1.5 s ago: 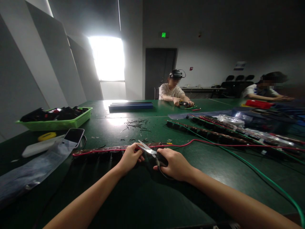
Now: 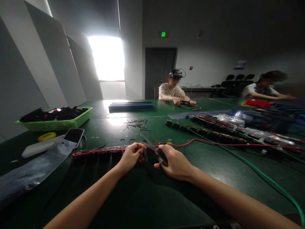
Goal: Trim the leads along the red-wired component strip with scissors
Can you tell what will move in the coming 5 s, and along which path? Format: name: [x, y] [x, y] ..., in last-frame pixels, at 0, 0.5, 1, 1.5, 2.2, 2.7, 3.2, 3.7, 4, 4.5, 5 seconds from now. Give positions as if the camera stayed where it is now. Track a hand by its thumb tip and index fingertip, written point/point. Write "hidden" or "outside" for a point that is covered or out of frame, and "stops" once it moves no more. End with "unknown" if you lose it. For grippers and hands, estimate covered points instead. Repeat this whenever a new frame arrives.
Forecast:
right hand: [156, 164]/[158, 151] [155, 166]/[156, 153] [155, 166]/[157, 152] [155, 166]/[156, 153] [156, 166]/[157, 153] [157, 157]/[157, 149] [155, 162]/[158, 151] [155, 165]/[157, 151] stops

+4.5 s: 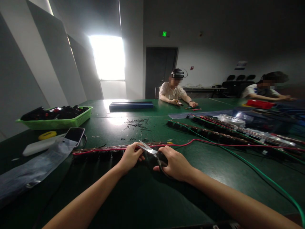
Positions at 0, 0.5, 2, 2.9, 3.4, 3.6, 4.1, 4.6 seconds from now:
black-handled scissors: [155, 153] [155, 153] [155, 153] [159, 150] [164, 152] [156, 153] stops
right hand: [155, 169]/[158, 154] [155, 167]/[158, 154] [156, 166]/[159, 155] [157, 157]/[160, 150] [158, 156]/[161, 148] [155, 165]/[157, 151] stops

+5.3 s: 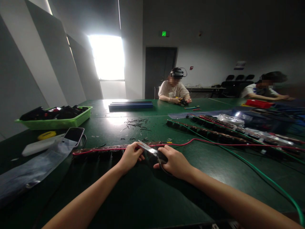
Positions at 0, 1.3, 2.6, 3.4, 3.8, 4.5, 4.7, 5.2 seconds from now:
right hand: [155, 166]/[157, 152] [156, 158]/[159, 151] [159, 162]/[157, 152] stops

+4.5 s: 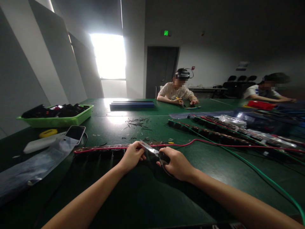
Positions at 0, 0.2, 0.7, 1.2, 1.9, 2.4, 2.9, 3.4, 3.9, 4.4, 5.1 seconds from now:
black-handled scissors: [157, 153] [157, 153] [157, 153] [157, 153] [157, 152] [157, 152] [157, 152] [165, 149] [159, 151] stops
right hand: [159, 162]/[158, 154] [159, 163]/[158, 154] [160, 163]/[159, 155] [161, 163]/[159, 156] [160, 162]/[159, 154] [159, 163]/[159, 154] [157, 163]/[159, 154] [160, 154]/[164, 151] [159, 159]/[160, 153] [161, 159]/[159, 153] [163, 160]/[161, 154]

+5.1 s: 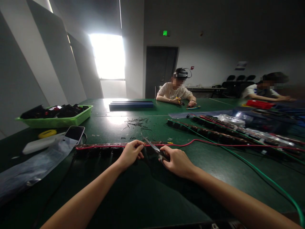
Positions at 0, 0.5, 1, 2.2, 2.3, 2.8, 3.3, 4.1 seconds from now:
right hand: [162, 159]/[160, 153] [163, 160]/[159, 151] [163, 161]/[158, 151] [162, 162]/[155, 148] stops

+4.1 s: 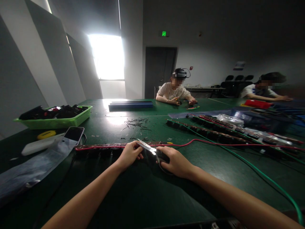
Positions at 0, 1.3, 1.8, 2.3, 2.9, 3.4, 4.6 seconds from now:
right hand: [161, 161]/[155, 149] [159, 156]/[155, 148] [160, 154]/[158, 147] [159, 159]/[157, 148] [157, 165]/[157, 150] [157, 166]/[157, 151] [157, 164]/[156, 151]

